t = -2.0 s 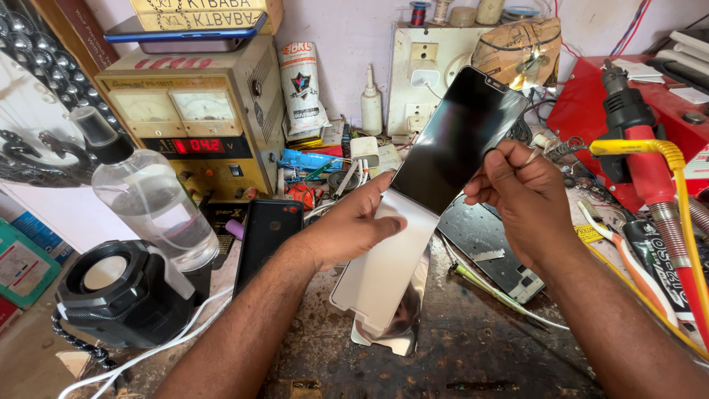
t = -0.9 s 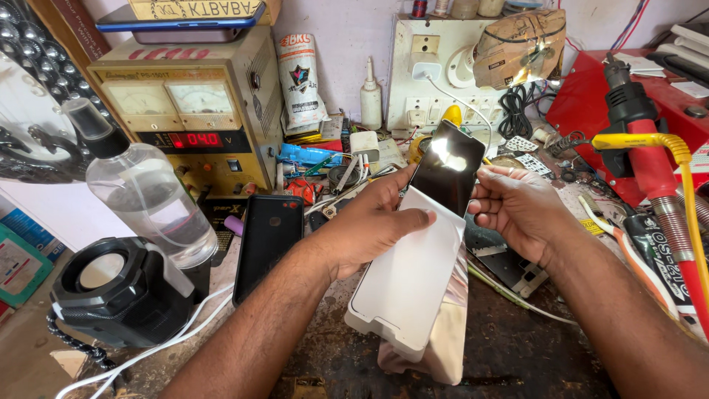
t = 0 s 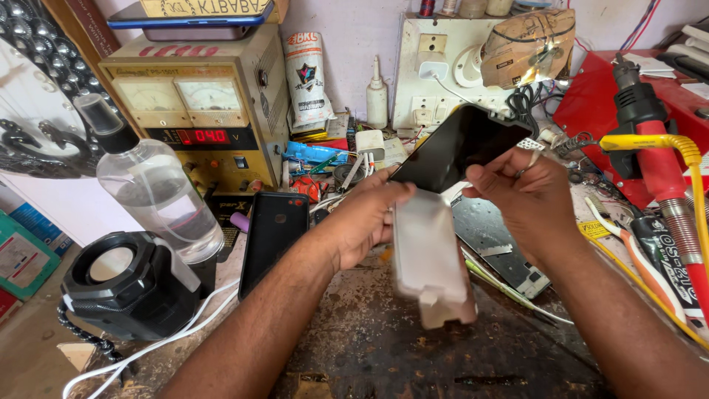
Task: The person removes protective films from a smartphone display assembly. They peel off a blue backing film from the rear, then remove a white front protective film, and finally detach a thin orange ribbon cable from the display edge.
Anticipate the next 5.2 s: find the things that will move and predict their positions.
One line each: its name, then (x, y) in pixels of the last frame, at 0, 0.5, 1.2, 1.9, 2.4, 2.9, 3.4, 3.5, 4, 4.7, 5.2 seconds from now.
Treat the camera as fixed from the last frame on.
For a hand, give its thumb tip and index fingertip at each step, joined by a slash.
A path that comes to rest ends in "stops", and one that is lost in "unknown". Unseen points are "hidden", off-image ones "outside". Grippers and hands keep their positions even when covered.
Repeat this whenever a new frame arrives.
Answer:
smartphone display panel with orange ribbon cable: (460, 147) (469, 143) (474, 163) (473, 189) (481, 275) (477, 305) (486, 307) (492, 306) (471, 335) (458, 324) (454, 320)
silver reflective film with blue backing: (445, 294) (437, 284) (335, 233) (321, 165) (323, 233) (381, 263) (357, 224) (357, 220) (404, 226) (392, 218) (368, 192)
green-handled brush: (490, 279) (490, 279) (490, 279) (490, 279) (490, 279) (490, 279) (490, 279) (490, 279) (490, 279) (506, 296) (531, 228)
left hand: (407, 190)/(399, 178) (399, 182)/(417, 196) (383, 181)/(400, 175) (419, 220)/(392, 153) (417, 303)/(408, 220) (411, 327)/(425, 245) (417, 322)/(430, 241) (409, 313)/(410, 236) (408, 284)/(425, 215) (403, 267)/(424, 216) (390, 253)/(413, 203)
right hand: (475, 174)/(482, 178) (479, 168)/(485, 173) (478, 174)/(482, 169) (471, 194)/(465, 198) (532, 292)/(540, 246) (543, 334)/(519, 302) (489, 242)/(498, 219) (471, 236)/(479, 211) (478, 211)/(477, 182) (485, 251)/(462, 227) (519, 189)/(526, 177)

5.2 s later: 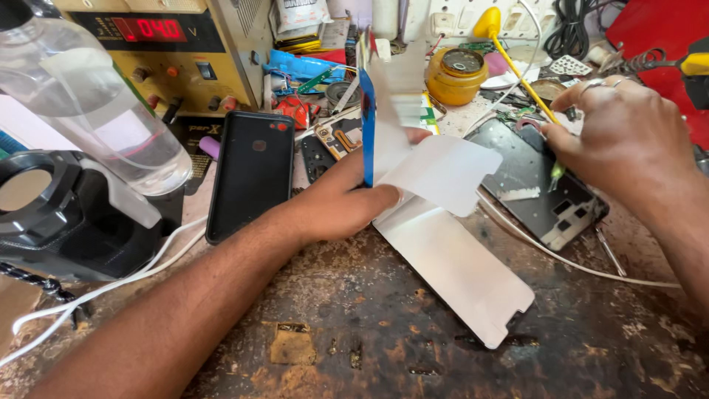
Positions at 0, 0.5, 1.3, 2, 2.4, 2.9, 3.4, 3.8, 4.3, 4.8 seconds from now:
smartphone display panel with orange ribbon cable: (456, 269) (455, 268) (469, 264) (458, 260) (459, 268) (445, 203) (448, 203) stops
silver reflective film with blue backing: (368, 122) (353, 110) (361, 116) (360, 113) (361, 110) (311, 88) (306, 80) (305, 76) (294, 75) (294, 76)
green-handled brush: (558, 171) (596, 188) stops
left hand: (390, 195)/(421, 138) (404, 156)/(418, 152) (417, 176)/(422, 172) (398, 132)/(424, 127) (400, 137)/(423, 131) (362, 87)/(404, 71) (358, 87)/(412, 61) (357, 84)/(413, 61) (349, 87)/(408, 59) (348, 83)/(407, 57)
right hand: (549, 125)/(559, 111) (434, 232)/(419, 206) (445, 189)/(467, 138) (530, 245)/(518, 244) (434, 269)/(445, 227) (418, 247)/(414, 172) (424, 248)/(433, 158) (423, 249)/(428, 165) (423, 248)/(436, 153) (425, 249)/(442, 156)

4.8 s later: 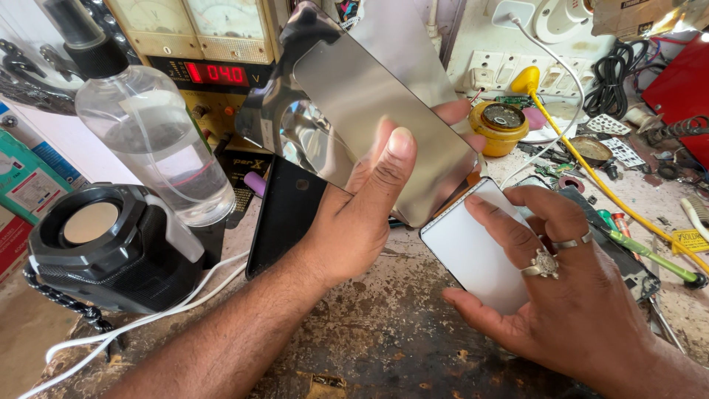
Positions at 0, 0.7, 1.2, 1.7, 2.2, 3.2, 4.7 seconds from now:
smartphone display panel with orange ribbon cable: (487, 255) (481, 256) (478, 257) (497, 303) (497, 303) (497, 303) (526, 209)
silver reflective film with blue backing: (346, 122) (341, 136) (341, 136) (389, 151) (405, 142) (365, 128) (380, 166)
left hand: (401, 135)/(454, 110) (389, 129)/(444, 110) (389, 129)/(444, 110) (430, 167)/(440, 161) (415, 161)/(407, 157) (364, 114)/(415, 127) (426, 144)/(424, 131)
right hand: (457, 298)/(482, 206) (454, 302)/(484, 207) (452, 305)/(483, 210) (478, 216)/(487, 154) (500, 122)/(491, 107) (540, 345)/(493, 312) (549, 248)/(510, 185)

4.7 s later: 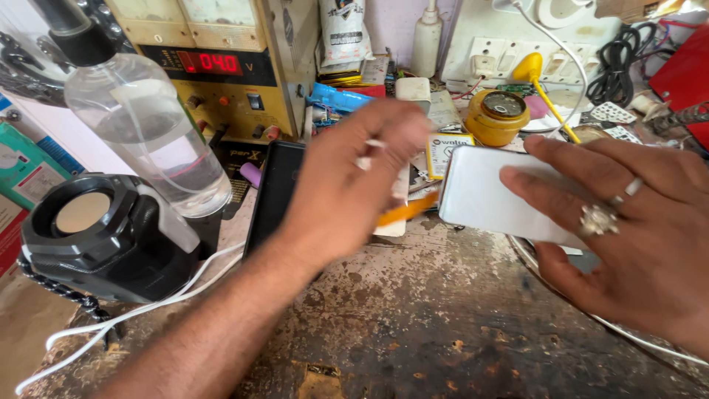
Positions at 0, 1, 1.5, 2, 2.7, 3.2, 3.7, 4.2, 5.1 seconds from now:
smartphone display panel with orange ribbon cable: (526, 199) (559, 201) (553, 193) (538, 192) (535, 177) (526, 203) (516, 226) (506, 227) (491, 226)
left hand: (422, 133)/(421, 120) (479, 239)/(512, 173) (465, 214)/(477, 169) (474, 212)/(486, 158) (402, 135)/(445, 125) (516, 299)/(498, 133) (515, 280)/(528, 164) (496, 276)/(498, 162) (494, 282)/(494, 166)
right hand: (549, 239)/(509, 175) (608, 221)/(564, 146) (599, 225)/(557, 143) (538, 234)/(533, 145) (540, 229)/(567, 127) (501, 302)/(518, 184) (580, 234)/(561, 214) (546, 220)/(524, 212) (521, 228)/(505, 229)

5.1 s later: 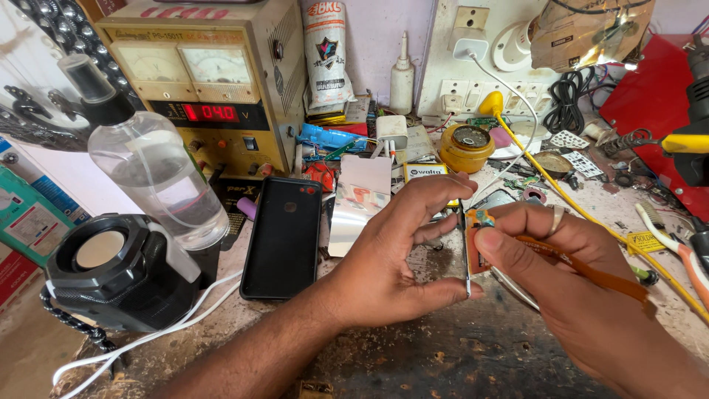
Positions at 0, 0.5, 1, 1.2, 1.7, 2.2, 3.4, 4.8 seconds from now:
smartphone display panel with orange ribbon cable: (466, 244) (463, 242) (462, 243) (466, 244) (462, 235) (456, 220) (462, 222) (466, 228)
left hand: (472, 296)/(464, 191) (471, 289)/(461, 189) (470, 292)/(462, 193) (461, 282)/(469, 192) (465, 287)/(460, 181) (460, 271)/(449, 166) (466, 273)/(453, 171) (468, 258)/(458, 176)
right hand: (495, 245)/(482, 246) (488, 240)/(470, 240) (493, 242)/(479, 239) (489, 246)/(482, 235) (485, 252)/(476, 241) (477, 277)/(480, 238) (495, 285)/(521, 251) (491, 271)/(536, 230)

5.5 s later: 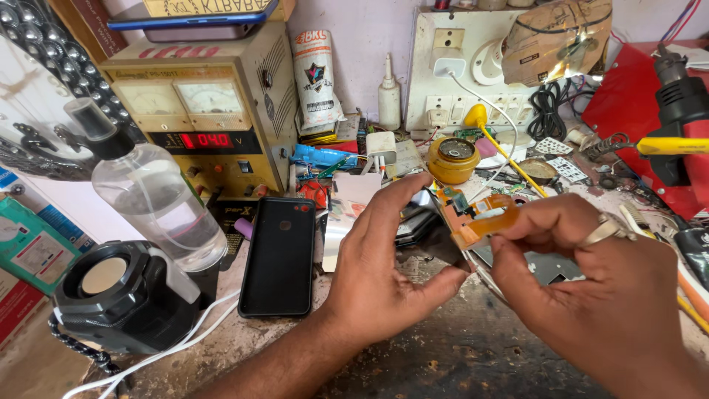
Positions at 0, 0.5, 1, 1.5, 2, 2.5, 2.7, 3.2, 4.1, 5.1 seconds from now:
smartphone display panel with orange ribbon cable: (449, 227) (442, 233) (445, 243) (458, 264) (467, 282) (474, 283) (473, 282) (462, 262) (451, 265) (441, 297)
left hand: (462, 270)/(419, 175) (453, 263)/(422, 175) (468, 284)/(435, 193) (466, 304)/(457, 246) (472, 313)/(461, 227) (485, 317)/(474, 239) (488, 321)/(477, 236) (474, 320)/(451, 204) (446, 289)/(441, 188) (442, 248)/(462, 199)
right hand: (499, 253)/(515, 223) (499, 241)/(514, 171) (488, 282)/(507, 261) (497, 280)/(536, 232) (507, 278)/(525, 218) (504, 276)/(543, 230) (503, 274)/(546, 226) (481, 292)/(488, 237) (506, 270)/(515, 233) (504, 295)/(555, 217)

